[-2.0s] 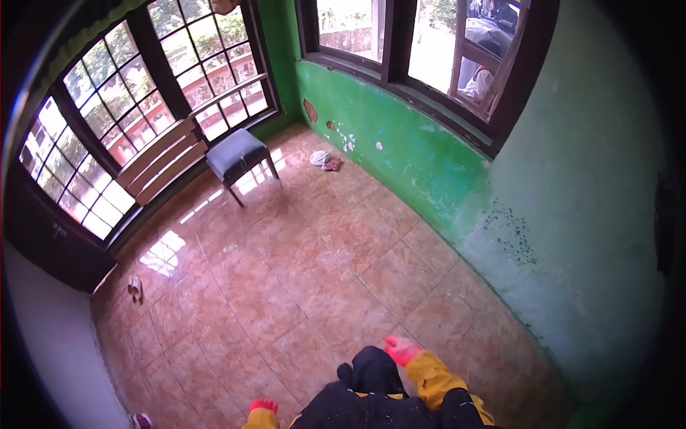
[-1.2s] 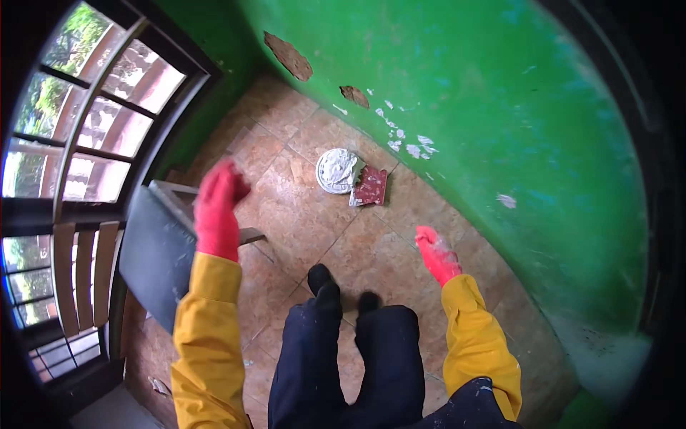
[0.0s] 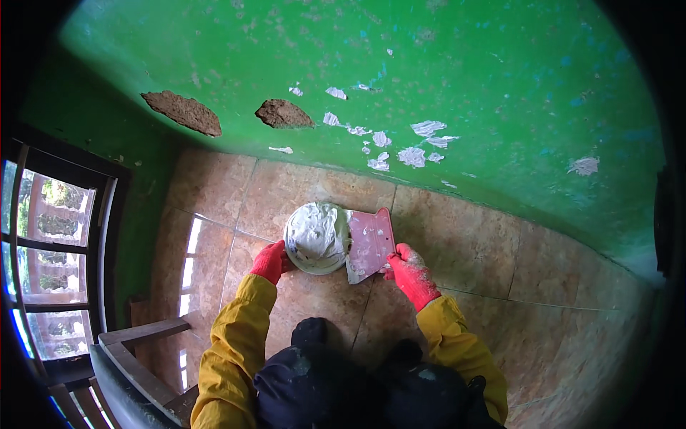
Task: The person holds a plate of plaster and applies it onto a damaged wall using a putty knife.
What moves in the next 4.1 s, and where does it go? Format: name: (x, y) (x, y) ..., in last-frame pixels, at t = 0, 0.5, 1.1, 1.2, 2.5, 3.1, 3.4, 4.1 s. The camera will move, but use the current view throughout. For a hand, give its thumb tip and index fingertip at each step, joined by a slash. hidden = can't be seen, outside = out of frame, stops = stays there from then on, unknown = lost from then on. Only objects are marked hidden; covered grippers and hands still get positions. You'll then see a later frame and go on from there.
round white plate of plaster: (318, 238) (318, 238) (321, 243) (320, 242) (362, 241) (349, 223) (335, 216) (324, 193)
wide red putty knife: (370, 243) (356, 246) (357, 245) (357, 244) (440, 262) (435, 254) (423, 242) (399, 207)
left hand: (282, 241)/(290, 243) (293, 240)/(298, 244) (311, 252)/(313, 247) (312, 253)/(313, 247) (337, 251)/(340, 237) (326, 240)/(331, 227) (322, 236)/(328, 222) (316, 219)/(318, 207)
right hand: (391, 254)/(390, 254) (376, 268)/(384, 257) (383, 274)/(396, 255) (385, 274)/(399, 254) (472, 299)/(476, 278) (469, 297)/(480, 277) (468, 296)/(478, 276) (454, 230)/(448, 213)

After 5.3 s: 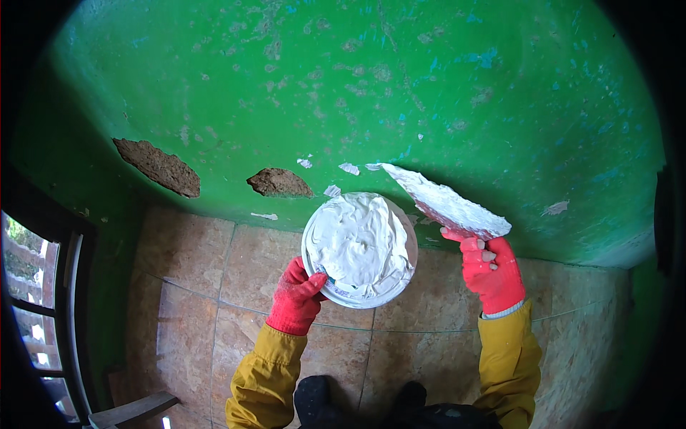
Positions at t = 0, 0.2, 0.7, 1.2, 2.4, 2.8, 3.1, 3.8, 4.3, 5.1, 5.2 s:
wide red putty knife: (447, 208) (433, 212) (433, 208) (430, 206) (441, 204) (447, 206) (448, 202) (448, 207) (447, 211) (455, 240) (456, 256)
right hand: (482, 231)/(448, 232) (468, 229)/(441, 233) (468, 226)/(443, 230) (465, 228)/(440, 230) (471, 231)/(440, 229) (476, 230)/(447, 224) (477, 225)/(447, 221) (476, 230)/(463, 230) (476, 234)/(468, 235) (490, 249)/(476, 251) (496, 261)/(481, 245)

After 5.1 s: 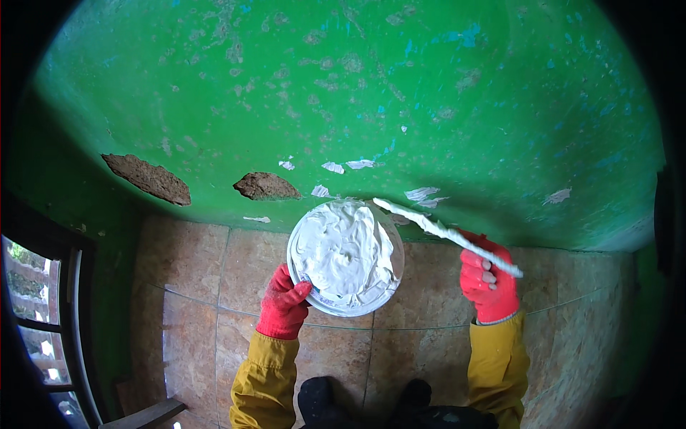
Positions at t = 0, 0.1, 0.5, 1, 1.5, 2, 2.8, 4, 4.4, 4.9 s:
round white plate of plaster: (345, 258) (345, 259) (347, 259) (356, 256) (359, 255) (358, 255) (354, 255) (358, 259) (353, 260) (353, 261)
wide red putty knife: (450, 235) (452, 252) (452, 228) (440, 182) (455, 185) (437, 171) (469, 207) (445, 204) (443, 186) (443, 186)
left hand: (305, 286)/(306, 264) (305, 286)/(304, 268) (308, 288)/(309, 269) (320, 283)/(316, 270) (322, 279)/(317, 267) (320, 278)/(315, 265) (316, 279)/(313, 266) (321, 285)/(319, 269) stops
right hand: (487, 243)/(472, 246) (494, 256)/(478, 239) (503, 257)/(498, 226) (503, 204)/(495, 182) (519, 207)/(511, 187) (503, 185)/(497, 177) (518, 250)/(510, 240) (481, 236)/(495, 214) (474, 220)/(488, 200) (480, 219)/(492, 198)

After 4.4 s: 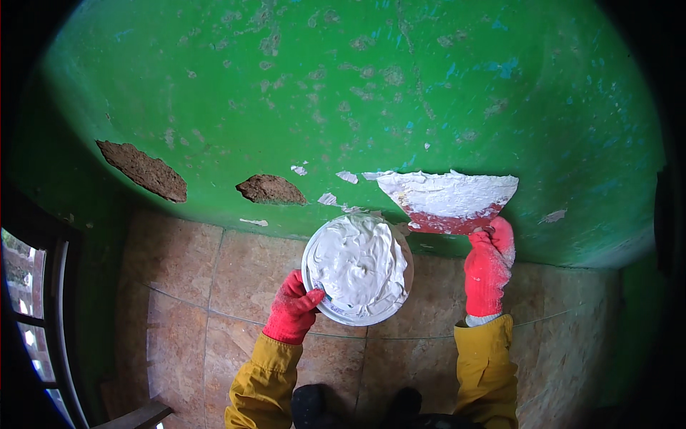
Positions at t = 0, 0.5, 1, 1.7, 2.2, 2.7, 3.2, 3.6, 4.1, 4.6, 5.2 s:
round white plate of plaster: (357, 270) (357, 271) (355, 270) (355, 272) (355, 275) (353, 276) (352, 276) (352, 278) (353, 279) (349, 281) (341, 284)
wide red putty knife: (448, 201) (447, 201) (452, 202) (448, 211) (449, 216) (471, 220) (477, 220) (472, 216) (473, 200) (475, 212) (456, 202)
left hand: (320, 293)/(316, 279) (321, 293)/(316, 280) (317, 295)/(316, 279) (318, 294)/(314, 280) (316, 298)/(312, 283) (316, 299)/(312, 283) (315, 300)/(310, 283) (313, 301)/(309, 285) (314, 302)/(309, 285) (310, 304)/(306, 286) (303, 308)/(298, 290)
right hand: (476, 236)/(490, 217) (482, 234)/(494, 216) (485, 239)/(498, 220) (480, 247)/(491, 234) (478, 250)/(489, 240) (493, 256)/(506, 250) (496, 256)/(510, 245) (491, 257)/(506, 246) (492, 243)/(508, 232) (488, 251)/(504, 242) (478, 240)/(493, 230)

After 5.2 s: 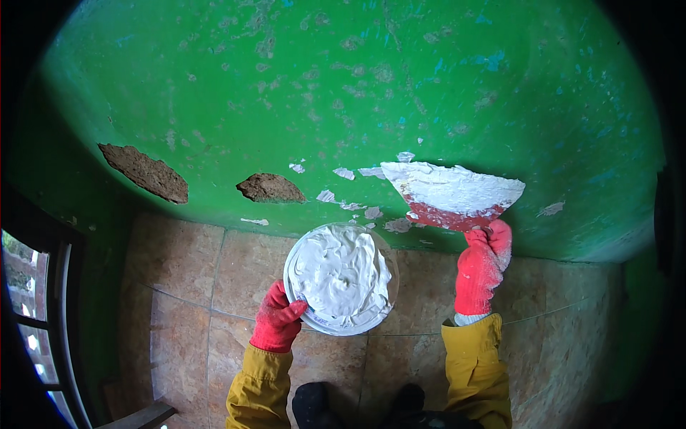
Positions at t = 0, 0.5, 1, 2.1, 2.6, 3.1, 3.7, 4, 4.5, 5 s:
round white plate of plaster: (341, 280) (340, 282) (321, 299) (322, 319) stops
wide red putty knife: (453, 196) (463, 202) (445, 250) (409, 249) (405, 252) (380, 256) (378, 249) (382, 243) (386, 230) (396, 245)
left hand: (304, 304)/(299, 287) (302, 305)/(297, 289) (290, 321)/(284, 309) (294, 336)/(291, 326) stops
right hand: (476, 234)/(491, 223) (479, 242)/(495, 232) (467, 279)/(478, 269) (439, 273)/(439, 261) (433, 272)/(434, 266) (412, 272)/(411, 269) (412, 265)/(410, 258) (420, 258)/(416, 250) (423, 243)/(420, 234) (435, 257)/(431, 249)

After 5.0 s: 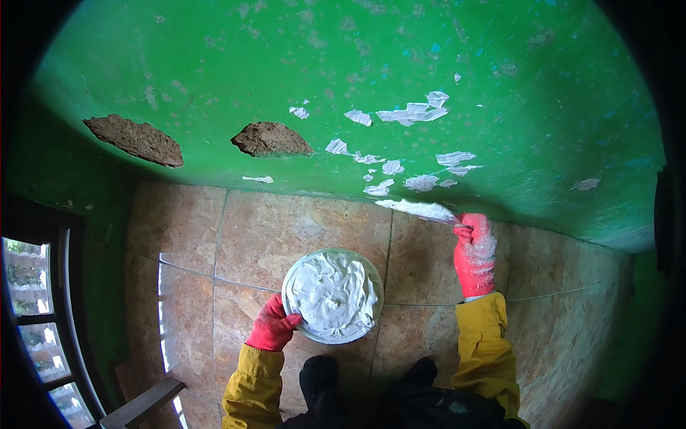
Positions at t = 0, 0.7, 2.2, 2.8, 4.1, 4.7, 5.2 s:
wide red putty knife: (422, 211) (406, 204) (418, 264) (425, 255) (423, 209) (424, 253) (419, 257)
left hand: (300, 316)/(297, 298) (300, 318)/(297, 298) (301, 292)/(285, 279) (410, 270)/(415, 278) (389, 309)/(401, 310) (424, 308)/(420, 300) (418, 305)/(423, 305)
right hand: (466, 231)/(463, 220) (449, 221)/(445, 209) (464, 278)/(463, 265) (454, 288)/(454, 267) (463, 223)/(458, 208) (457, 263)/(457, 245) (448, 283)/(458, 255)

